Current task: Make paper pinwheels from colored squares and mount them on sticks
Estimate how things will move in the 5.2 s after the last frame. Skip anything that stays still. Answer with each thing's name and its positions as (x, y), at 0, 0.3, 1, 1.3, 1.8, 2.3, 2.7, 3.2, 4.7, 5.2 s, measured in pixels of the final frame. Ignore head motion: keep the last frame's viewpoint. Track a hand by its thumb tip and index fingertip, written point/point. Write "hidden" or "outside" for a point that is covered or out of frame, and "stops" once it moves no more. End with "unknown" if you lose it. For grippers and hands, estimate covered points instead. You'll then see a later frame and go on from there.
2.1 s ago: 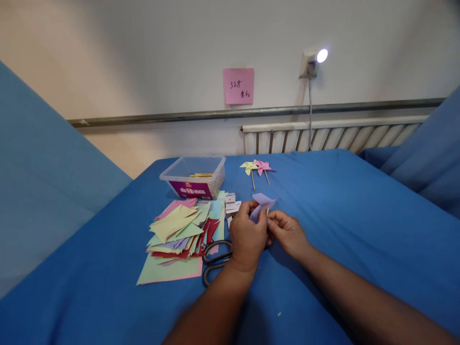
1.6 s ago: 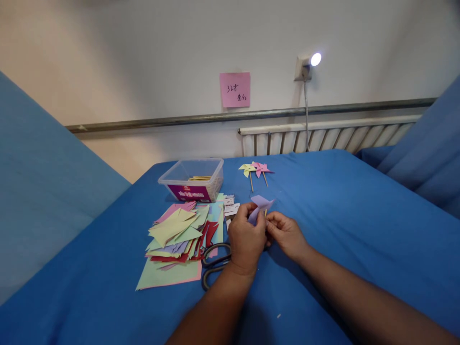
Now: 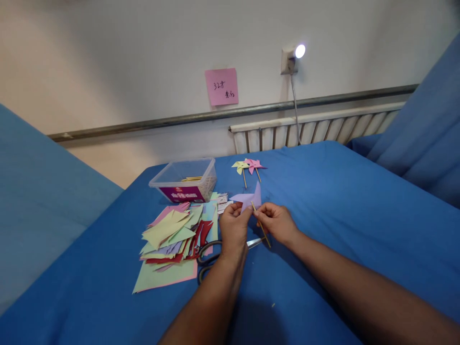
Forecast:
left hand: (253, 205)/(243, 205) (254, 205)/(243, 204) (253, 205)/(243, 204) (252, 206)/(243, 207) (251, 202)/(245, 199) (243, 202)/(238, 201) (245, 202)/(239, 200) (244, 199)/(243, 199) (258, 209)/(255, 206) (257, 208)/(254, 206)
right hand: (252, 211)/(257, 218) (253, 211)/(259, 220) (253, 211)/(259, 219) (253, 210)/(259, 219) (252, 213)/(260, 220) (251, 219)/(256, 220) (253, 218)/(257, 223) (256, 214)/(257, 219) (264, 205)/(259, 206) (264, 203)/(260, 213)

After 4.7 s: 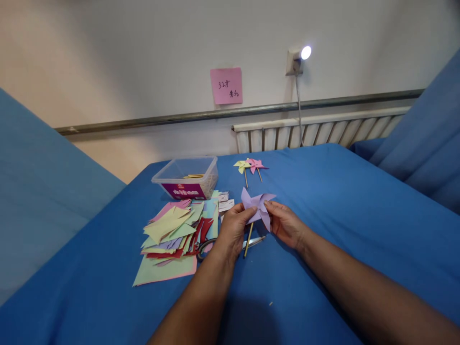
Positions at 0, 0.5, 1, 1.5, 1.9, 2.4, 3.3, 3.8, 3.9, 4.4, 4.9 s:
left hand: (259, 208)/(256, 205) (258, 207)/(254, 205) (260, 208)/(255, 205) (257, 207)/(253, 212) (264, 210)/(256, 213) (264, 210)/(257, 212) (259, 206)/(260, 199) (256, 201)/(253, 192) (255, 202)/(248, 189) (256, 208)/(258, 199) (256, 214)/(258, 215)
right hand: (265, 204)/(260, 205) (265, 202)/(260, 212) (261, 206)/(261, 216) (274, 195)/(273, 189) (264, 207)/(259, 202) (263, 209)/(264, 197) (264, 210)/(260, 208) (266, 205)/(263, 205) (268, 203)/(266, 204) (265, 205)/(265, 208) (265, 208)/(261, 209)

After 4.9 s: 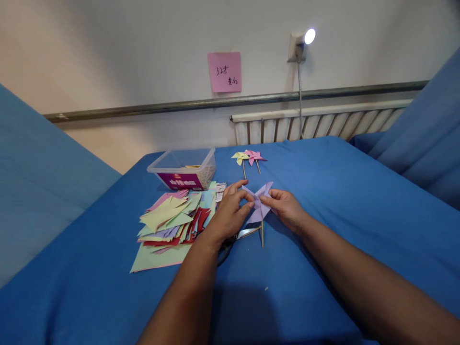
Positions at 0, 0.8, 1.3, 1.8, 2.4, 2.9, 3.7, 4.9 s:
left hand: (252, 204)/(254, 205) (258, 205)/(255, 202) (254, 194)/(247, 184) (264, 199)/(257, 196) (262, 197)/(255, 195) (260, 195)/(253, 194) (252, 194)/(251, 199) (257, 193)/(252, 190)

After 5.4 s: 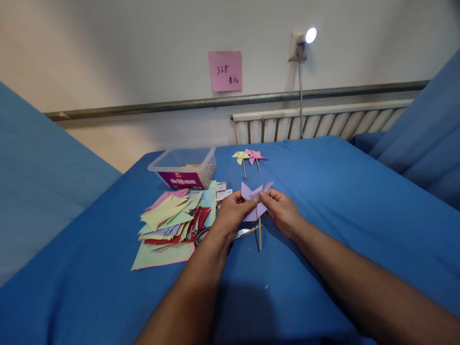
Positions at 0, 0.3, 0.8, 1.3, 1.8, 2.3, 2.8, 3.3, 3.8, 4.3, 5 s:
purple paper pinwheel on a wooden stick: (257, 199) (256, 200) (253, 199) (250, 196) (250, 197) (251, 198) (228, 189) (240, 194) (245, 195) (241, 194) (236, 191)
left hand: (263, 199)/(257, 196) (261, 198)/(256, 196) (257, 198)/(253, 196) (252, 197)/(247, 195) (252, 197)/(248, 194) (253, 200)/(248, 196) (232, 188)/(226, 187) (246, 191)/(241, 192) (250, 194)/(242, 200) (247, 192)/(240, 198) (242, 188)/(236, 185)
right hand: (261, 194)/(259, 200) (261, 197)/(261, 201) (261, 193)/(262, 195) (252, 208)/(256, 199) (255, 203)/(255, 199) (255, 200)/(256, 201) (254, 201)/(253, 205) (253, 202)/(246, 210) (252, 203)/(247, 209) (249, 208)/(244, 213) (250, 210)/(252, 211)

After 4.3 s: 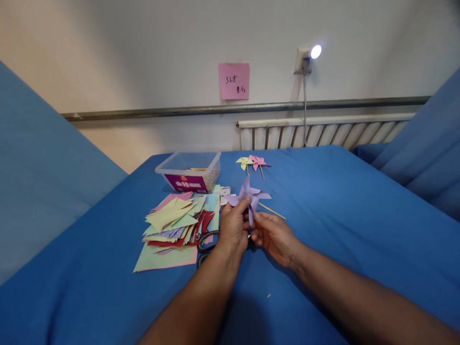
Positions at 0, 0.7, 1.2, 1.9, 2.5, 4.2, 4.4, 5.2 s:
purple paper pinwheel on a wooden stick: (247, 199) (242, 195) (244, 194) (242, 194) (241, 193) (276, 160) (274, 160) (268, 161)
left hand: (253, 197)/(245, 203) (248, 193)/(242, 190) (248, 194)/(243, 191) (244, 192)/(240, 190) (245, 193)/(239, 191) (249, 198)/(248, 198) (252, 201)/(251, 201) (257, 206)/(256, 205)
right hand: (255, 213)/(249, 218) (255, 215)/(257, 217) (256, 217)/(257, 222) (254, 221)/(260, 221) (251, 223)/(257, 224) (280, 180)/(278, 185) unknown

